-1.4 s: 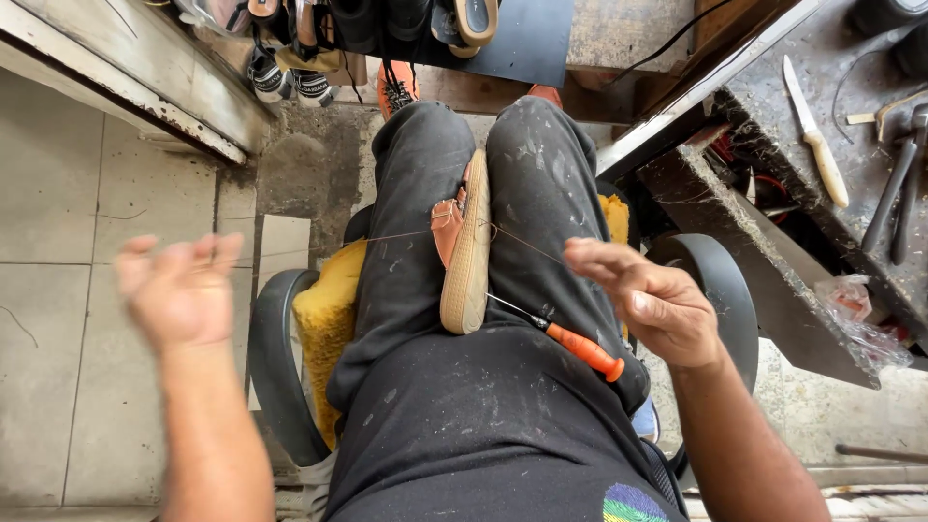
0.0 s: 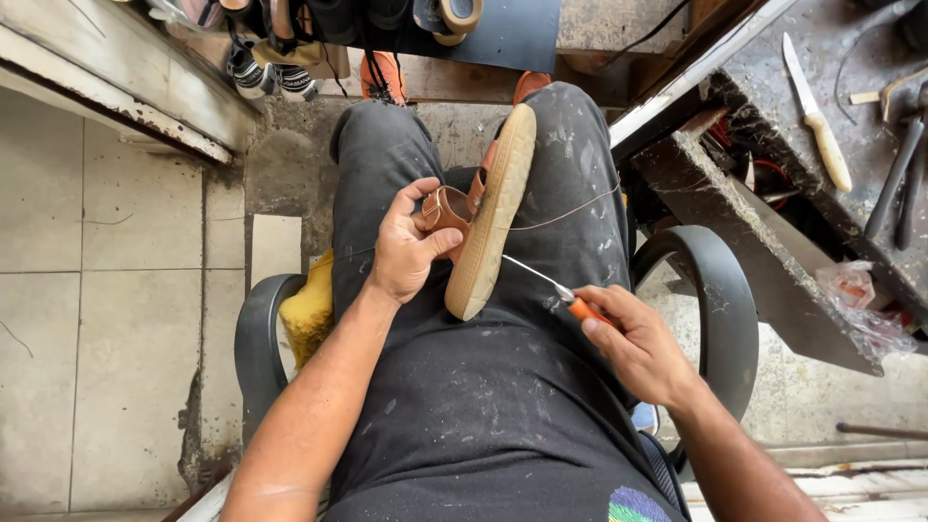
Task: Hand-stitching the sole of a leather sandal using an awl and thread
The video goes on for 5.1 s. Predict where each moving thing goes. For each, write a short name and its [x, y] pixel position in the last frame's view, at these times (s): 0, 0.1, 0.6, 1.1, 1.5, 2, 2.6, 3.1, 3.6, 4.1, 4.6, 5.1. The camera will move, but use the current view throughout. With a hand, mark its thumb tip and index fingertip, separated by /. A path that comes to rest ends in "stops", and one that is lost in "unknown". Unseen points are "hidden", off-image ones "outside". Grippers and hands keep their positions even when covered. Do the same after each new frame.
brown leather sandal with tan sole: [486, 212] [487, 213] [489, 212] [495, 213] [494, 214] [482, 208] [477, 211] [477, 210] [474, 213] [486, 214] [483, 210] [504, 225]
orange-handled awl: [573, 300] [565, 296] [555, 288] [576, 293] [574, 289] [553, 278] [539, 273] [538, 276] [528, 271] [517, 255] [507, 251] [584, 269]
left hand: [458, 233]/[435, 186] [456, 234]/[436, 188] [454, 233]/[434, 187] [485, 252]/[474, 178] [489, 263]/[498, 211] [484, 265]/[495, 223] [478, 262]/[488, 223] [477, 259]/[487, 221] [483, 260]/[485, 204] [468, 251]/[422, 177] [462, 247]/[439, 171] [492, 247]/[452, 166]
right hand: [588, 320]/[576, 294] [577, 315]/[566, 285] [561, 305]/[554, 276] [583, 311]/[568, 272] [588, 301]/[563, 269] [563, 293]/[541, 259] [546, 290]/[529, 259] [548, 289]/[532, 263] [536, 282]/[523, 254] [537, 284]/[522, 246] [517, 263]/[504, 240] [513, 246]/[524, 239]

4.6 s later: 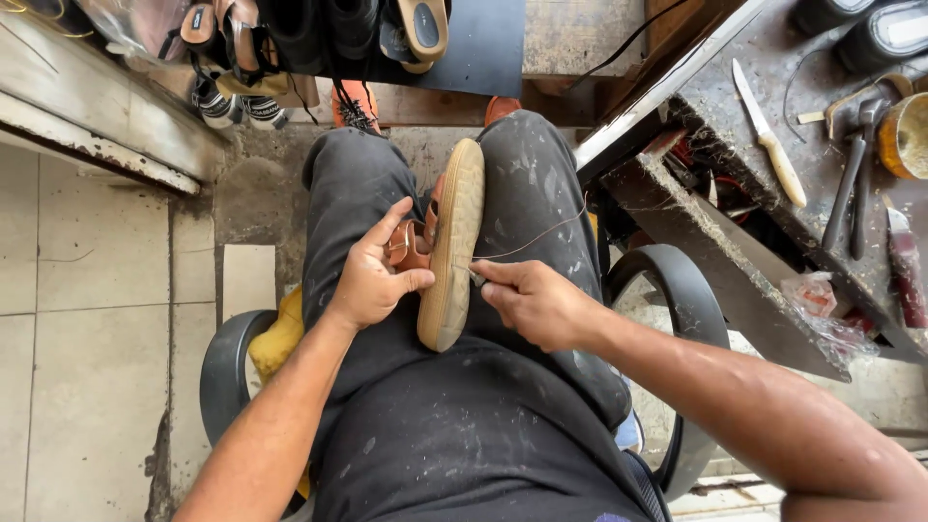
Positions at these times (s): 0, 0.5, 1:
brown leather sandal with tan sole: [450, 244] [465, 252] [510, 246]
orange-handled awl: [478, 280] [558, 293] [655, 308]
left hand: [433, 278]/[406, 202] [462, 278]/[418, 199] [505, 292]/[484, 213]
right hand: [488, 292]/[475, 269] [482, 277]/[494, 269] [524, 303]/[538, 285]

